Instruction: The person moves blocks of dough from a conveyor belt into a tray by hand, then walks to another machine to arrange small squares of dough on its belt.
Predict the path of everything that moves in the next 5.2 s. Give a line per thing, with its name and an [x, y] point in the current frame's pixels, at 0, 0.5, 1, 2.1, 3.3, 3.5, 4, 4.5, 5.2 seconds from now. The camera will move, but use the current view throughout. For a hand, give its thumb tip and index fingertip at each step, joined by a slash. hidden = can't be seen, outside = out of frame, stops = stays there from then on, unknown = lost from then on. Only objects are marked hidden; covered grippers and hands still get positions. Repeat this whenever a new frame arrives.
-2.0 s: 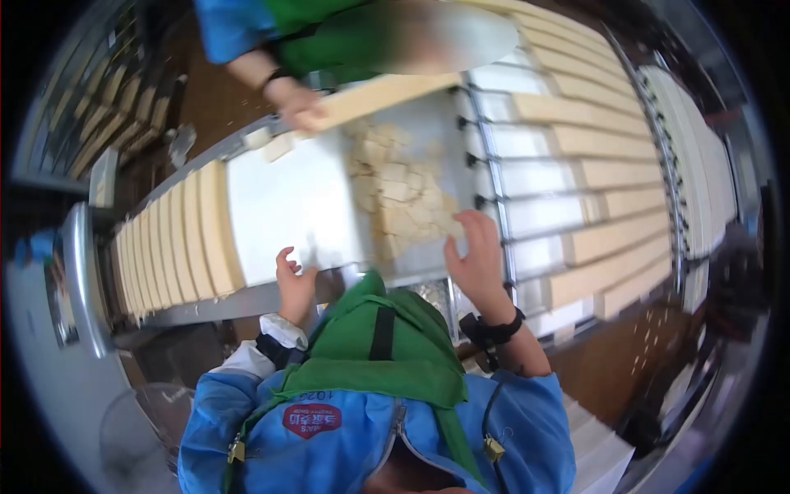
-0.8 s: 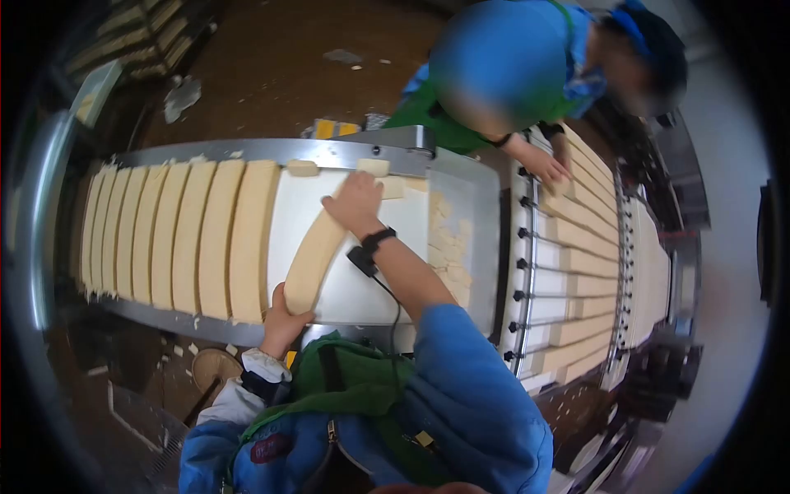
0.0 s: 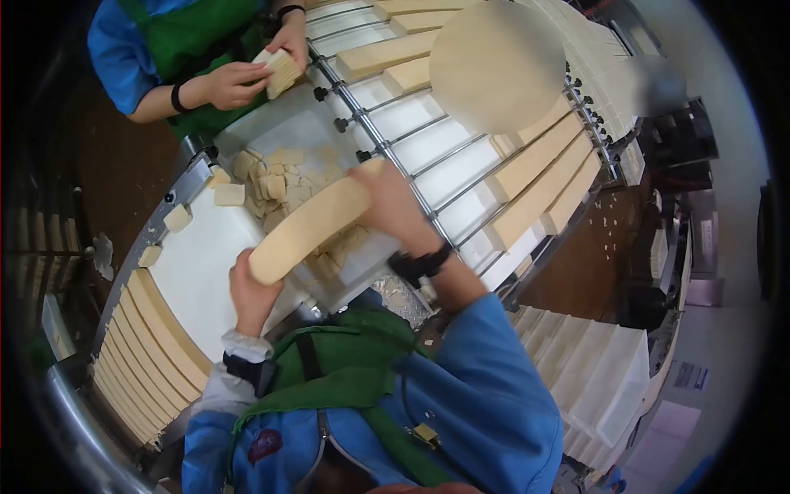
long dough block: [312, 222] [410, 152] [424, 143] [459, 124] stops
short stack of dough slices: hidden hidden [516, 219] [496, 185] [498, 188] [494, 190] [477, 228] [499, 188] [507, 135]
left hand: [278, 277]/[256, 250] [404, 174]/[376, 139] [385, 165]/[367, 146] [314, 255]/[296, 238] [284, 314]/[277, 303] [289, 311]/[284, 300] [296, 306]/[292, 296] [298, 304]/[295, 293] [302, 298]/[299, 288]
right hand: [365, 201]/[353, 173] [462, 135]/[460, 104] [418, 162]/[430, 150] [478, 198]/[509, 169] [496, 196]/[505, 184] [488, 198]/[498, 184] [476, 227]/[474, 207] [489, 193]/[501, 179] [485, 144]/[506, 127]

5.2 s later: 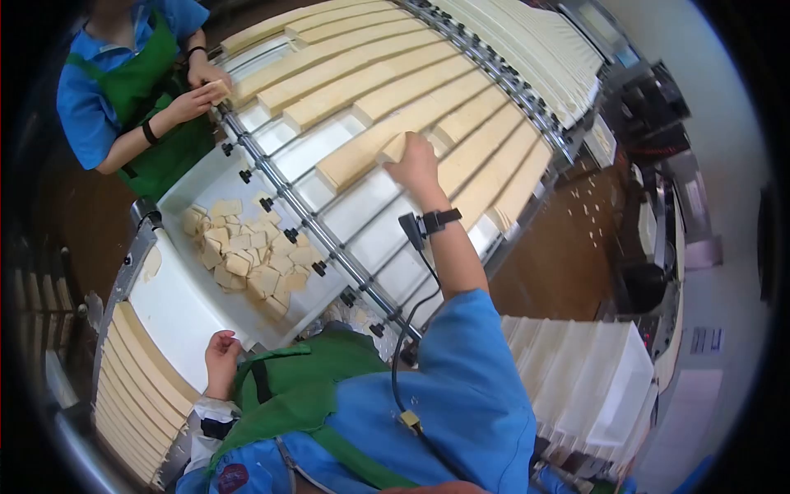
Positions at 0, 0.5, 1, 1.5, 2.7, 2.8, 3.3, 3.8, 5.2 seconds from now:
long dough block: [138, 377] [138, 377] [150, 372] [163, 366] [154, 373] [156, 370] [176, 346] [307, 265] [406, 166]
left hand: [236, 341]/[232, 332] [239, 346]/[235, 337] [231, 359]/[225, 350] [203, 401]/[187, 404] [176, 409]/[170, 398] [179, 405]/[169, 396] [187, 383]/[166, 370] [275, 315]/[249, 284] [367, 196]/[367, 189]
right hand: [385, 163]/[405, 139] [350, 116]/[357, 106] [315, 120]/[328, 90] [134, 350]/[121, 336] [123, 341]/[118, 318] [126, 336]/[120, 313] [186, 320]/[167, 299] [357, 233]/[343, 203] [420, 136]/[454, 126]

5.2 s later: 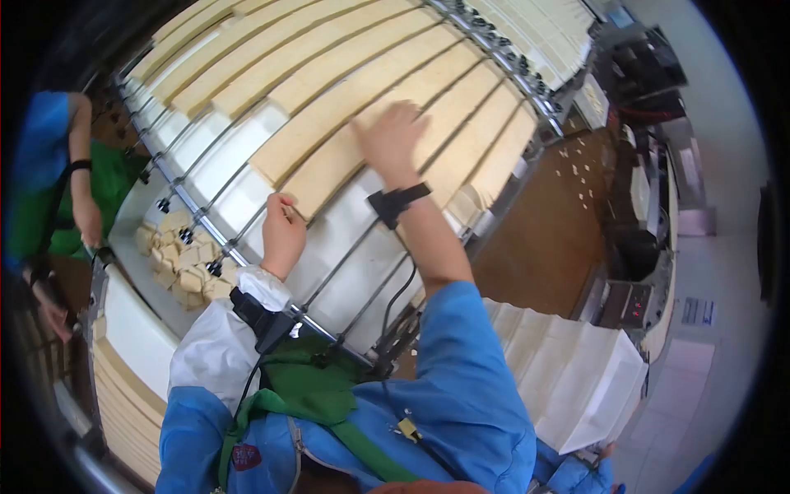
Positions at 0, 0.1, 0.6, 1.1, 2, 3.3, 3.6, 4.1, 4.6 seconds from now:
long dough block: [338, 163] [320, 177] [359, 143] stops
long dough block: [126, 378] [126, 378] [126, 378] [145, 375] [151, 361] [407, 298] [411, 290] [454, 251] [442, 235]
left hand: [289, 210]/[288, 203] [288, 208]/[287, 202] [165, 362]/[151, 356] [178, 420]/[167, 418] [168, 415]/[151, 400] [374, 367]/[359, 332] [375, 341]/[365, 322] [382, 309]/[384, 295] [212, 385]/[207, 377]
right hand: [352, 122]/[400, 103] [310, 164]/[348, 126] [295, 194]/[309, 154] [111, 379]/[94, 362] [116, 326]/[110, 297] [436, 237]/[443, 218] [442, 200]/[469, 201] [401, 307]/[420, 260] [376, 298]/[383, 255]

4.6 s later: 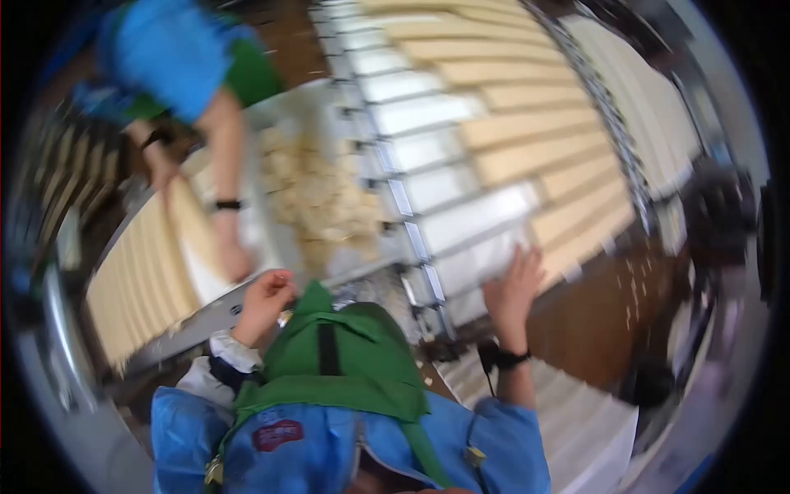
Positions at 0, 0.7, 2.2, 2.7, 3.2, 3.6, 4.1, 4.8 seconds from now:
long dough block: [575, 243] [520, 235] [520, 235] [520, 235] [520, 235] hidden hidden hidden
long dough block: [148, 282] [178, 266] [345, 217] [471, 221] [494, 215] [479, 239] hidden hidden
dough end scrap: hidden hidden hidden [415, 246] [430, 229] [336, 228] hidden hidden
left hand: [291, 285]/[290, 275] [188, 310]/[178, 300] [292, 263]/[282, 221] [430, 259]/[423, 217] [430, 232]/[426, 220] [330, 274]/[317, 240] [361, 367]/[365, 347] [465, 491]/[468, 488]
right hand: [492, 281]/[520, 245] [151, 227]/[152, 202] [412, 212]/[412, 174] [521, 212]/[520, 173] [443, 338]/[468, 312] [430, 345]/[456, 326] [430, 394]/[471, 385] outside

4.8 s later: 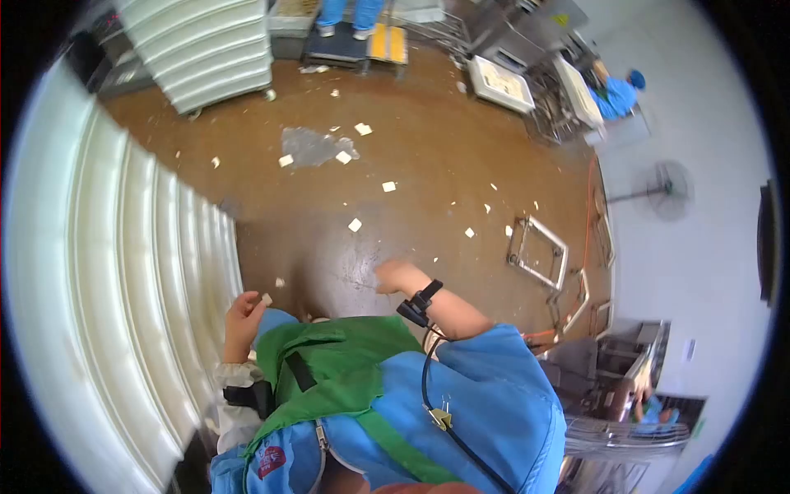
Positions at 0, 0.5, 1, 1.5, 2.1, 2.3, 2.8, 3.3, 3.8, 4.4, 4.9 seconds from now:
left hand: [262, 304]/[256, 296] [237, 97]/[238, 102] [142, 73]/[143, 77] [61, 111]/[63, 112] unknown
right hand: [384, 287]/[384, 282] [285, 135]/[291, 122] [203, 25]/[205, 22] [85, 71]/[87, 70] unknown

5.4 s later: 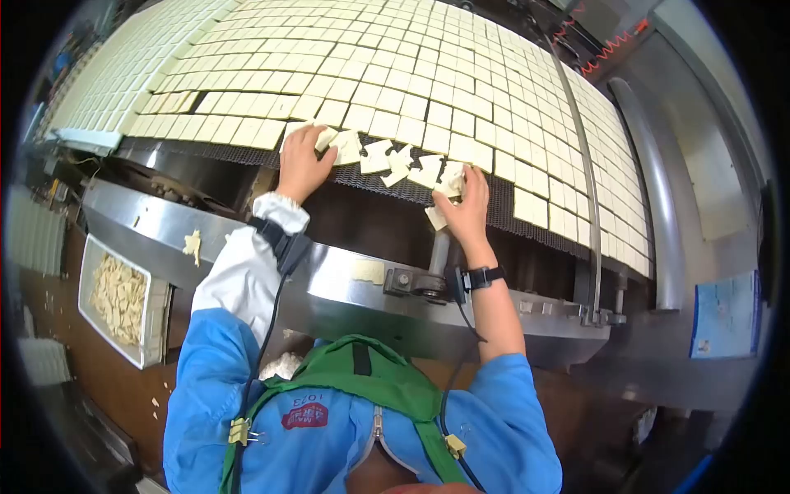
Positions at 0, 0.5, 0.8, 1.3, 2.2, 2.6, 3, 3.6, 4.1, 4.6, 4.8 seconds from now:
bunch of jumbled dough squares: [389, 161] [390, 166] [378, 163] [374, 147] hidden hidden hidden hidden hidden hidden hidden
overlapping dough squares: [180, 103] [180, 103] [180, 103] [180, 103] [180, 103] [180, 103] [179, 97] [58, 220] hidden hidden hidden
left hand: [333, 149]/[324, 128] [338, 146]/[322, 125] [362, 159]/[351, 132] [350, 145]/[352, 134] [131, 258]/[121, 250] [177, 125]/[171, 120] [185, 104]/[186, 105] [55, 231]/[49, 234] [98, 272]/[88, 267] [128, 362]/[119, 359] [160, 429]/[155, 429]
right hand: [440, 192]/[465, 167] [423, 177]/[453, 154] [387, 173]/[411, 146] [357, 138]/[355, 131] [290, 106]/[291, 101] [242, 130]/[239, 117] [158, 186]/[158, 172] [178, 110]/[179, 110] [175, 113]/[174, 107] [133, 297]/[124, 289] [169, 373]/[165, 367]

